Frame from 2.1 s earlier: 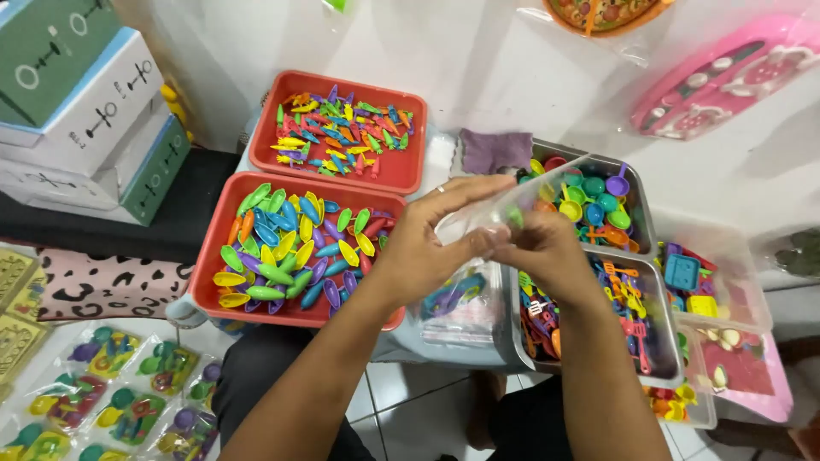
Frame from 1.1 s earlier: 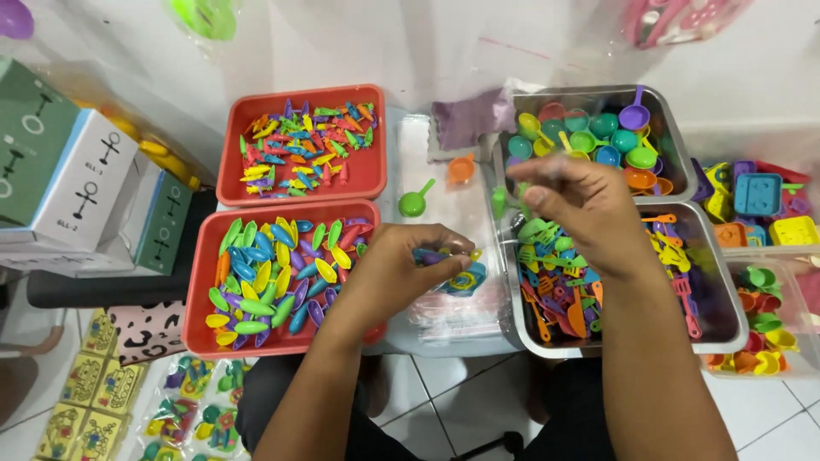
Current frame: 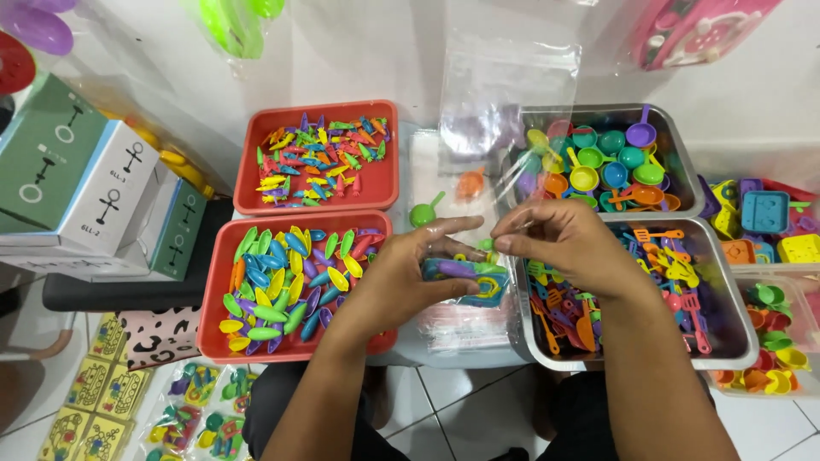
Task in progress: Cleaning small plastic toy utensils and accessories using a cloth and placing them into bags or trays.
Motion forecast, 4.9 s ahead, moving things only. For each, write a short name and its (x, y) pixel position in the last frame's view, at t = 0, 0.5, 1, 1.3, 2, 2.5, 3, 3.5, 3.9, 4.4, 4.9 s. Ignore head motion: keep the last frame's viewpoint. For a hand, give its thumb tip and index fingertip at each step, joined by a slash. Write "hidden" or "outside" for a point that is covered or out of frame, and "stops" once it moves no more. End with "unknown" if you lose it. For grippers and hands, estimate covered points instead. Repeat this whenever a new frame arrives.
clear plastic bag with blue toy tray and small toys: (487, 211) (479, 247) (479, 240) (470, 234) (451, 243) (451, 256) (438, 265) (413, 264) (426, 272) (418, 274) (421, 280)
small orange toy pot: (470, 183) (470, 183) (470, 183) (470, 183) (470, 183) (470, 183) (510, 158) (562, 125) (527, 235) (533, 193) (478, 203)
left hand: (478, 298)/(482, 225) (473, 271)/(486, 238) (465, 252)/(477, 226) (466, 256)/(472, 229) (439, 217)/(458, 193) (437, 210)/(449, 189) (440, 205)/(448, 189) (418, 215)/(417, 165) (437, 239)/(437, 187) (433, 223)/(433, 185) (453, 242)/(447, 196)
right hand: (503, 245)/(497, 236) (513, 232)/(510, 220) (513, 234)/(512, 194) (495, 256)/(485, 208) (468, 312)/(452, 239) (472, 307)/(457, 257) (479, 193)/(484, 161) (570, 124)/(567, 107) (521, 219)/(512, 206) (546, 187)/(570, 173) (484, 205)/(499, 210)

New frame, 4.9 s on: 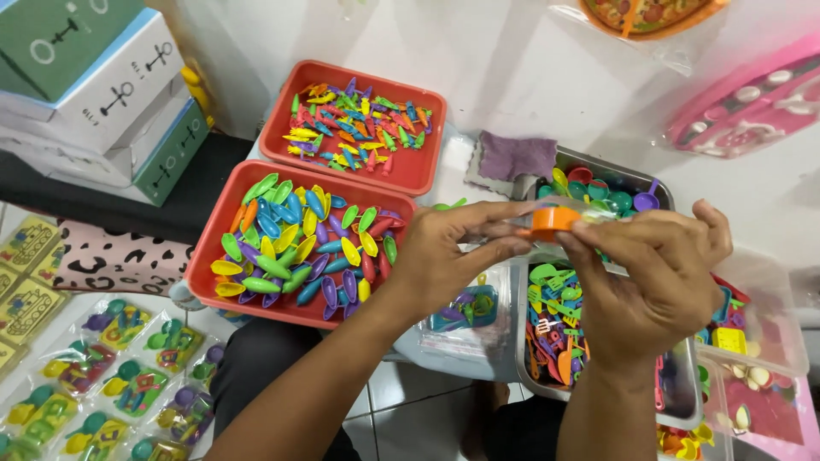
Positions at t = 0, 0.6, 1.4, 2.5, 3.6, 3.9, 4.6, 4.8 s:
clear plastic bag with blue toy tray and small toys: (477, 282) (473, 287) (475, 287) (571, 276) (541, 221) (526, 253) (498, 210) (503, 207)
small orange toy pot: (555, 223) (534, 237) (506, 257) (587, 259) (531, 245) (519, 268) (539, 240) (567, 238)
left hand: (521, 253)/(529, 208) (532, 267)/(541, 230) (517, 234)/(532, 214) (532, 324)/(542, 290) (522, 272)/(525, 245) (502, 270)/(512, 245) (513, 229)/(497, 208) (512, 230)/(488, 201)
right hand: (557, 226)/(579, 236) (551, 242)/(553, 233) (503, 279)/(510, 234) (659, 234)/(661, 229) (522, 278)/(542, 232) (617, 219)/(555, 209) (610, 216)/(558, 216) (597, 218)/(560, 216)

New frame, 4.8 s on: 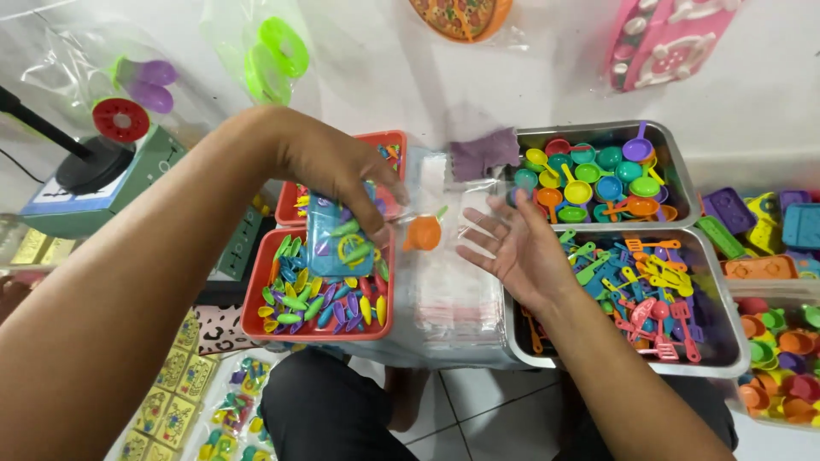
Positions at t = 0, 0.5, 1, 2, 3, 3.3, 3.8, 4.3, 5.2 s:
clear plastic bag with blue toy tray and small toys: (384, 224) (366, 203) (346, 209) (480, 246) (471, 251) (474, 256) (475, 264) (469, 247) (475, 240)
small orange toy pot: (423, 233) (454, 204) (512, 209) (622, 158) (515, 175) (510, 196) (492, 223) (478, 223) (464, 248)
left hand: (373, 242)/(390, 221) (345, 217)/(361, 211) (312, 238)/(346, 200) (463, 279)/(456, 241) (466, 303)/(474, 271) (469, 305)/(477, 273) (470, 306)/(480, 270) (465, 299)/(470, 259) (466, 295)/(469, 258)
right hand: (524, 195)/(494, 204) (525, 194)/(482, 204) (524, 201)/(504, 189) (666, 145)/(619, 150) (498, 182)/(517, 144) (507, 177)/(514, 168) (498, 212)/(506, 198) (488, 218)/(484, 194) (509, 225)/(504, 205)

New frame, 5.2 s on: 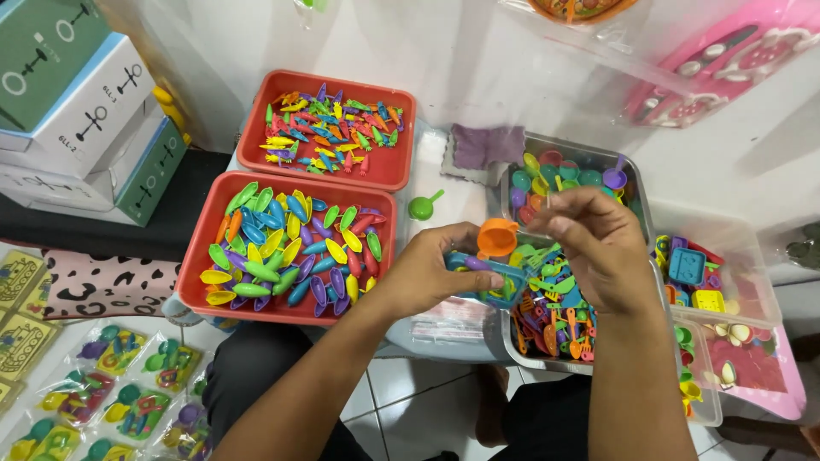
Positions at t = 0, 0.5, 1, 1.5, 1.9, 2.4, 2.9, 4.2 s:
clear plastic bag with blue toy tray and small toys: (512, 230) (516, 229) (513, 224) (404, 171) (444, 179) (460, 186) (510, 214) (515, 212)
small orange toy pot: (497, 237) (489, 246) (479, 247) (381, 182) (417, 197) (422, 208) (460, 235) (472, 226)
small green toy frying pan: (422, 207) (422, 207) (422, 207) (451, 189) (479, 172) (521, 146) (704, 152) (499, 237)
left hand: (496, 288)/(495, 248) (496, 285)/(496, 256) (490, 269)/(483, 261) (412, 194)/(402, 167) (438, 227)/(430, 195) (451, 232)/(447, 195) (480, 260)/(477, 227) (490, 252)/(488, 221)
right hand: (555, 224)/(554, 202) (509, 258)/(516, 211) (518, 236)/(518, 224) (489, 231)/(497, 189) (444, 198)/(433, 188) (560, 145)/(541, 137) (806, 176)/outside (504, 239)/(509, 220)

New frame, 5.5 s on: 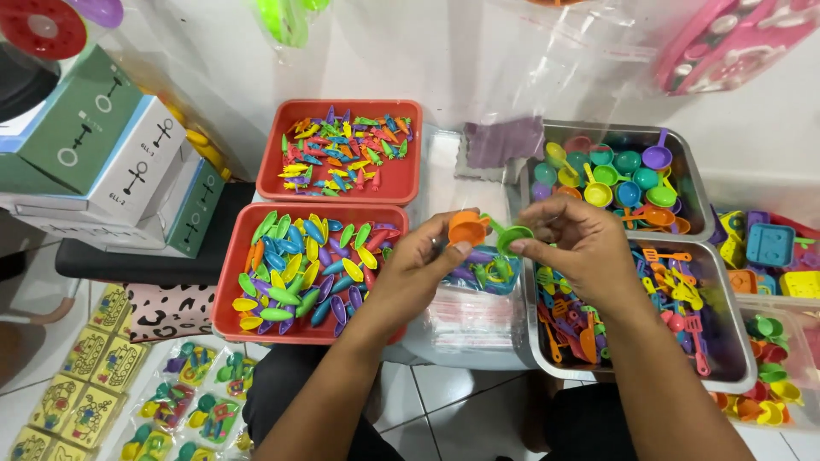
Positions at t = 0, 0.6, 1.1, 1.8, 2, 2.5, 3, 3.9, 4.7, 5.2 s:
clear plastic bag with blue toy tray and small toys: (497, 224) (492, 239) (485, 241) (476, 250) (473, 251) (474, 250) (506, 266) (501, 233) (483, 243) (482, 254)
small orange toy pot: (466, 229) (467, 257) (462, 254) (455, 255) (454, 255) (456, 248) (484, 261) (470, 218) (463, 232) (477, 250)
small green toy frying pan: (515, 239) (510, 258) (504, 258) (494, 259) (491, 255) (493, 250) (530, 267) (515, 222) (502, 222) (502, 226)
left hand: (468, 249)/(479, 221) (466, 235)/(484, 225) (444, 221)/(433, 186) (453, 246)/(447, 203) (453, 244)/(450, 210) (448, 240)/(446, 232) (481, 268)/(476, 205) (472, 230)/(478, 211) (472, 235)/(484, 222) (495, 252)/(516, 207)
right hand: (516, 248)/(522, 221) (532, 227)/(522, 220) (538, 223)/(557, 190) (515, 244)/(522, 207) (512, 240)/(519, 207) (519, 235)/(522, 219) (560, 225)/(563, 214) (611, 191)/(528, 202) (491, 243)/(563, 162) (460, 303)/(459, 211)

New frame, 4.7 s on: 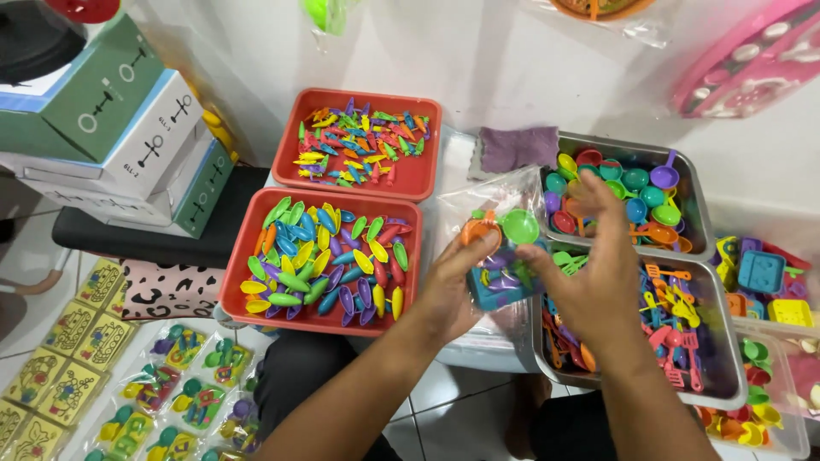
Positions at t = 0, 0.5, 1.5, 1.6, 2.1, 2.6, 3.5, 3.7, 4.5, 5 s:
clear plastic bag with blue toy tray and small toys: (500, 246) (504, 256) (503, 252) (505, 252) (465, 265) outside (241, 407) (237, 415) hidden hidden
small orange toy pot: (480, 233) (499, 251) (488, 241) (494, 243) (429, 236) outside (230, 404) (228, 411) hidden hidden
small green toy frying pan: (520, 227) (520, 230) (521, 237) (524, 239) (478, 232) (321, 337) (240, 391) (237, 398) hidden hidden
left hand: (491, 236)/(502, 225) (517, 254)/(535, 212) (476, 238)/(498, 218) (483, 243)/(503, 192) (447, 297)/(453, 259) outside (247, 412)/(240, 419) (242, 416)/(233, 425) (241, 417)/(204, 412) (539, 313)/(528, 277)
right hand: (513, 245)/(587, 172) (487, 301)/(484, 212) (537, 264)/(532, 210) (535, 269)/(526, 231) (593, 243)/(582, 190) outside/(278, 423) (313, 454)/(310, 419) (321, 451)/(317, 415) (430, 392)/(426, 354) outside

